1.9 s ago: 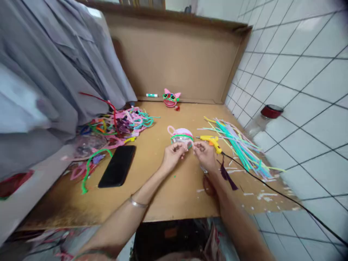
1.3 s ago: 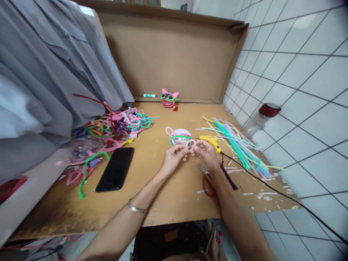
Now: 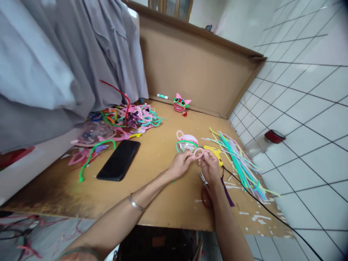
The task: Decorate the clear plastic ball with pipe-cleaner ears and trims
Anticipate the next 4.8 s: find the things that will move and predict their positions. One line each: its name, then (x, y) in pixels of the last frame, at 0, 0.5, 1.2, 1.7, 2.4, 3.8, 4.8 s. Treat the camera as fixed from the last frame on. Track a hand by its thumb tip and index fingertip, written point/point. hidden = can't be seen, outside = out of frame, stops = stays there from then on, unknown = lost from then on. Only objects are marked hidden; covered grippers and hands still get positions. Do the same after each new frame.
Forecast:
short pink pipe cleaner: (198, 153) (199, 155) (198, 149) (195, 147) (198, 150) (191, 143) (199, 138)
left hand: (195, 157)/(193, 163) (196, 158)/(192, 163) (197, 155)/(190, 161) (195, 153)/(190, 158) (196, 155)/(192, 162) (188, 146)/(188, 146) (195, 143)/(193, 144)
right hand: (204, 153)/(201, 154) (206, 152)/(205, 156) (197, 156)/(193, 156) (217, 150)/(213, 151) (203, 161)/(199, 158) (191, 146)/(194, 147) (201, 144)/(202, 143)

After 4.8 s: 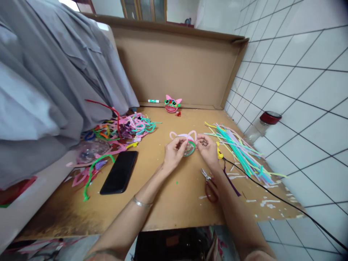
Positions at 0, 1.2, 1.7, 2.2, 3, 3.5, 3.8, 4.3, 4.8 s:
short pink pipe cleaner: (191, 135) (190, 149) (184, 147) (182, 145) (180, 143) stops
yellow hot glue gun: (219, 150) (219, 150) (212, 146) (215, 142) (212, 136) stops
left hand: (188, 141)/(187, 142) (190, 152)/(191, 152) (183, 145)/(185, 148) (184, 144)/(181, 152) (179, 141)/(180, 148) stops
right hand: (195, 141)/(196, 139) (191, 152)/(186, 154) (209, 147)/(220, 149) (214, 145)/(219, 147) (208, 143)/(216, 140) stops

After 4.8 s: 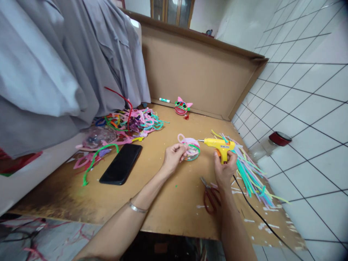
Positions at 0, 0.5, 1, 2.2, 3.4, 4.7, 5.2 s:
short pink pipe cleaner: (186, 146) (185, 146) (184, 143) (181, 137) (184, 142) (210, 151) (211, 147)
yellow hot glue gun: (221, 146) (221, 146) (222, 147) (217, 147) (218, 157) hidden (223, 162)
left hand: (189, 144)/(185, 154) (188, 144)/(185, 153) (187, 144)/(186, 150) (180, 139)/(181, 144) (186, 144)/(187, 143) (187, 151)/(186, 150) (191, 156)/(196, 152)
right hand: (216, 153)/(224, 153) (216, 152)/(225, 153) (216, 152)/(224, 153) (213, 154)/(220, 153) (216, 159)/(224, 159) (212, 155)/(211, 157) (213, 151)/(212, 151)

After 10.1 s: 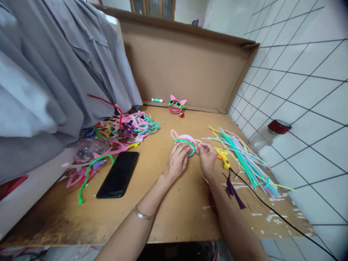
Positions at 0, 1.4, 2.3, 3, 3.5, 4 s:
left hand: (186, 154)/(193, 148) (188, 154)/(194, 149) (192, 151)/(197, 141) stops

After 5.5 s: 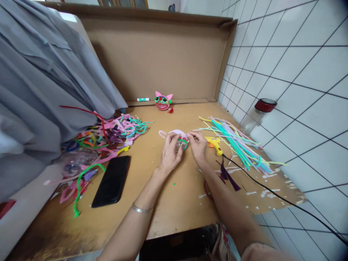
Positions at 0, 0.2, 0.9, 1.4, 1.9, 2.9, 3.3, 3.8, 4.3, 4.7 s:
left hand: (182, 145)/(182, 136) (180, 142)/(182, 137) (180, 138)/(181, 137) (178, 136)/(179, 136) (178, 136)/(178, 135) (181, 143)/(183, 135) (180, 142)/(182, 136) (180, 141)/(182, 135) (178, 137)/(178, 129) (178, 131)/(178, 129)

